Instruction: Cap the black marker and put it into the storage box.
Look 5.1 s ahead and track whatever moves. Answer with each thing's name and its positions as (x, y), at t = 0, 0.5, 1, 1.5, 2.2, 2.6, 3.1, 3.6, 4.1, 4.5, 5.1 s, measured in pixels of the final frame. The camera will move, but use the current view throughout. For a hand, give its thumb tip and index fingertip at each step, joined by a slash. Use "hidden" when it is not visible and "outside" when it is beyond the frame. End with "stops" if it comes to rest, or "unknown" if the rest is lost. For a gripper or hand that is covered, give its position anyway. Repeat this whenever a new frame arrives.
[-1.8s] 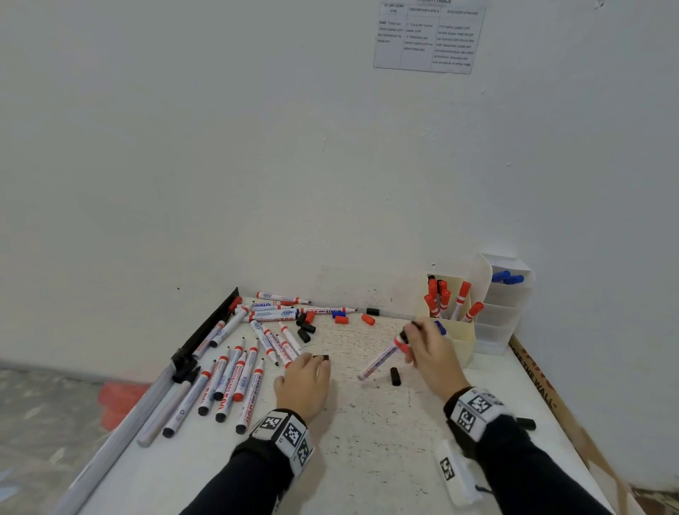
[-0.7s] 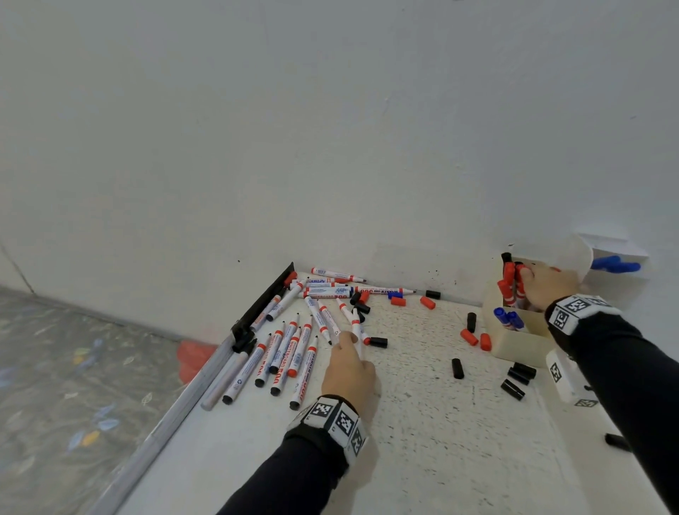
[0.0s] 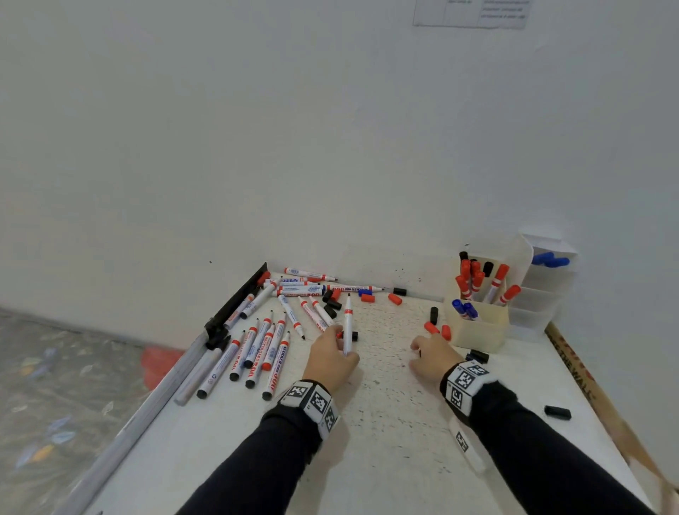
white marker with black tip: (348, 327) (366, 341) (370, 347) (384, 353) (380, 328) (429, 288) (493, 252) (494, 252) hidden hidden hidden
black marker cap: (412, 341) (406, 330) (398, 336) (402, 340) (415, 314) (458, 266) (522, 236) (508, 237) (483, 255) hidden hidden
white marker with black tip: hidden hidden hidden hidden (320, 313) (320, 313) (335, 312) (367, 302) (364, 314) (372, 321) (386, 333)
black marker cap: (557, 412) (557, 412) (557, 412) (557, 412) (557, 412) (557, 412) (557, 412) (557, 412) (557, 412) (557, 412) (503, 370)
left hand: (355, 349)/(344, 323) (349, 347)/(358, 334) (362, 349)/(367, 339) (383, 353)/(379, 377) (321, 361)/(303, 339) (323, 367)/(311, 342) (333, 344)/(336, 316) (357, 328)/(365, 307) (362, 332)/(366, 314) (371, 326)/(367, 318) (383, 337)/(384, 328)
right hand: (413, 361)/(411, 351) (409, 332)/(395, 323) (403, 328)/(397, 329) (401, 317)/(408, 343) (416, 299)/(414, 316) (454, 256)/(451, 263) (521, 232)/(520, 230) (507, 237)/(507, 231) (484, 252)/(483, 253) (504, 339)/(504, 343) (499, 370)/(503, 370)

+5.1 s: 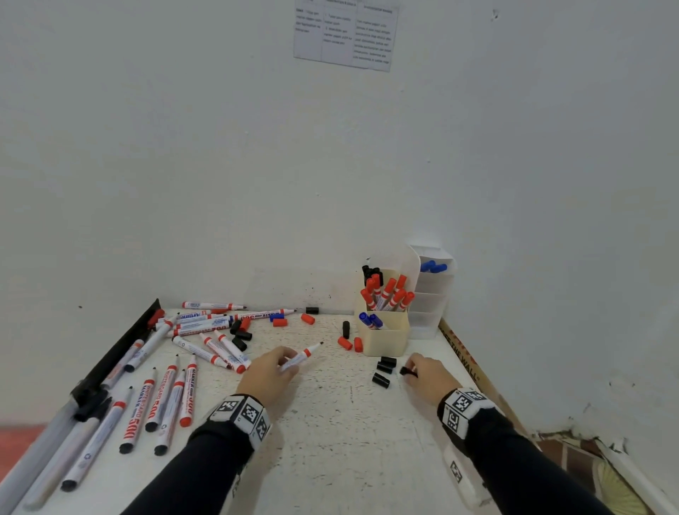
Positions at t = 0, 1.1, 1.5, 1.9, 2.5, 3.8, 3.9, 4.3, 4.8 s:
white marker with black tip: (298, 359) (311, 365) (306, 358) (331, 344) (391, 278) (390, 265) (388, 269) hidden hidden
black marker cap: (407, 372) (324, 355) (339, 336) (366, 328) (416, 265) (403, 248) (398, 254) hidden hidden
white marker with red tip: hidden (226, 345) (226, 345) (226, 345) hidden (290, 341) (288, 339) (289, 349) (299, 351)
white marker with red tip: hidden (215, 348) (215, 348) (215, 348) (238, 344) (245, 349) stops
left hand: (296, 363)/(296, 353) (312, 358)/(303, 387) (261, 360)/(251, 360) (267, 369)/(259, 351) (257, 374)/(232, 346) (284, 353)/(279, 359) (284, 356)/(279, 356) (276, 353)/(278, 350) (281, 356)/(286, 355)
right hand: (404, 373)/(407, 371) (321, 337)/(326, 361) (339, 319)/(342, 342) (369, 313)/(364, 333) (416, 261)/(413, 257) (402, 247)/(403, 243) (397, 250)/(398, 250) (378, 269)/(376, 277) (376, 384)/(372, 380)

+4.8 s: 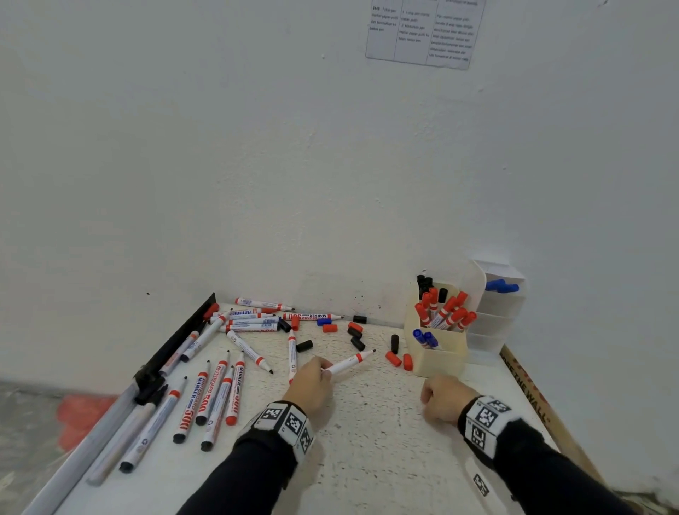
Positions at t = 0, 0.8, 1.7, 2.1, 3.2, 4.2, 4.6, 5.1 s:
white marker with red tip: (347, 363) (337, 351) (353, 367) (355, 363) (356, 342) (430, 288) (449, 277) (445, 293)
red marker cap: (393, 359) (391, 356) (384, 350) (388, 346) (386, 319) (465, 274) (469, 268) (463, 266)
white marker with red tip: (292, 356) (292, 356) (292, 356) (292, 356) (295, 348) (297, 352) (310, 362) (333, 355)
left hand: (328, 365)/(333, 365) (325, 365)/(325, 349) (332, 372)/(344, 369) (334, 370)/(346, 370) (349, 390)/(336, 355) (315, 377)/(309, 375) (313, 375)/(303, 367) (320, 361)/(321, 361)
right hand: (427, 410)/(423, 404) (394, 374)/(384, 355) (385, 352)/(379, 345) (389, 348)/(383, 342) (383, 301)/(386, 325) (455, 268)/(453, 272) (464, 268)/(465, 259) (461, 266)/(460, 259)

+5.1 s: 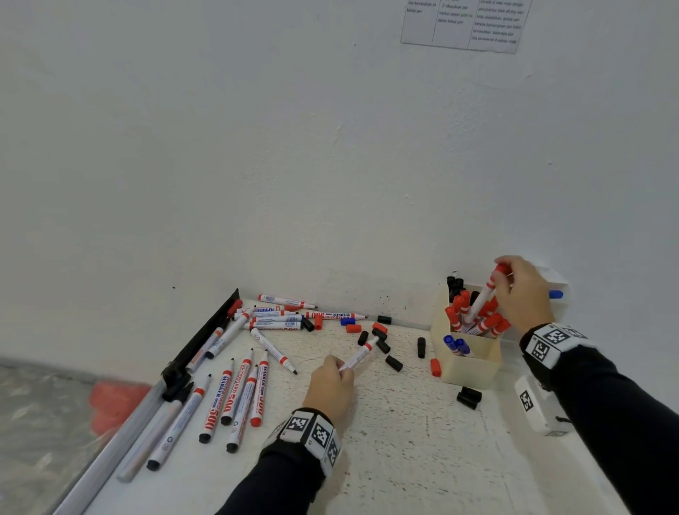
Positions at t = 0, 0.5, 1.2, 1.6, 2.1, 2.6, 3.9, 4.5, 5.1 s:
white marker with red tip: (358, 357) (358, 357) (358, 354) (362, 365) (375, 378) (383, 372) (374, 382) (367, 371) (361, 375)
black marker cap: (467, 401) (467, 401) (467, 401) (462, 407) (412, 375) (405, 365) hidden (393, 369) (357, 377)
left hand: (346, 364)/(345, 364) (339, 361)/(341, 363) (347, 368)/(349, 362) (343, 368)/(347, 367) (366, 375)/(372, 373) (378, 367)/(379, 388) (392, 385)/(361, 389) (375, 366)/(353, 387) (355, 378)/(351, 379)
right hand: (499, 270)/(498, 262) (465, 316)/(462, 289) (438, 350)/(436, 358) (465, 406)/(461, 396) (410, 373)/(397, 358) (399, 334)/(410, 365) (391, 359)/(395, 380) (395, 342)/(395, 348) (425, 375)/(430, 362)

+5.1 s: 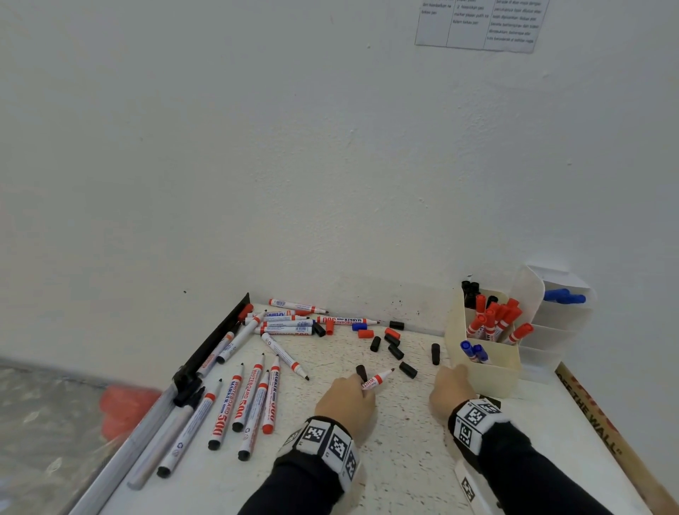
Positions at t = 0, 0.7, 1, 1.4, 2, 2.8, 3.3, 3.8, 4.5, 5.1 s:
white marker with red tip: (375, 381) (384, 383) (388, 385) (394, 388) (390, 367) (509, 282) (503, 281) hidden hidden hidden
red marker cap: hidden (420, 376) (413, 377) (412, 381) (420, 352) (533, 269) (525, 257) hidden hidden hidden
black marker cap: (362, 373) (362, 373) (362, 373) (362, 373) (362, 373) (362, 373) (362, 373) (362, 373) (405, 378) (409, 368)
white marker with black tip: (284, 356) (284, 356) (284, 356) (284, 356) (284, 356) (322, 365) (367, 365) (359, 363) (360, 391) (369, 375)
left hand: (369, 385)/(364, 386) (370, 383)/(379, 372) (378, 383)/(386, 379) (395, 386)/(393, 399) (352, 364)/(330, 354) (345, 390)/(346, 372) (364, 358)/(365, 343) (366, 357)/(358, 351) (363, 360)/(360, 358) (365, 370)/(370, 355)
right hand: (440, 383)/(446, 369) (420, 379)/(406, 367) (412, 378)/(399, 368) (409, 354)/(416, 386) (418, 333)/(423, 355) (528, 266)/(531, 258) (526, 255)/(523, 245) (475, 330)/(473, 316) (395, 384)/(395, 377) (398, 369)/(401, 359)

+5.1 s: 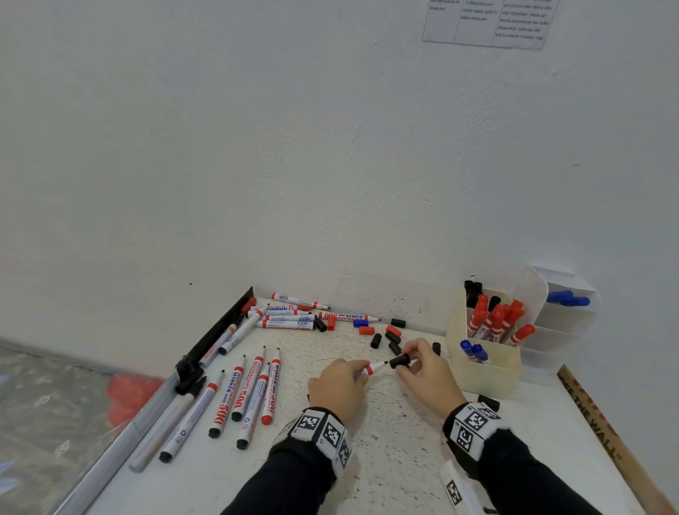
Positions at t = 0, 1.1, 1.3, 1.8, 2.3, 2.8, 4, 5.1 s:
black marker cap: (399, 361) (394, 384) (397, 390) (399, 388) (398, 389) (455, 317) hidden hidden
white marker with black tip: (367, 371) (383, 396) (386, 401) (382, 399) (361, 413) (426, 349) hidden hidden
white marker with red end: (271, 390) (271, 390) (271, 390) (271, 390) (275, 368) (287, 361) (356, 346) (346, 342)
left hand: (364, 365)/(369, 351) (385, 370)/(383, 402) (388, 374)/(384, 408) (377, 371)/(384, 375) (277, 390)/(275, 354) (290, 382)/(285, 377) (350, 363)/(346, 353) (346, 358)/(340, 346)
right hand: (397, 366)/(400, 356) (391, 364)/(393, 388) (393, 373)/(395, 396) (396, 365)/(398, 394) (396, 366)/(396, 394) (449, 310)/(444, 315) (435, 282)/(430, 287) (364, 333)/(357, 325)

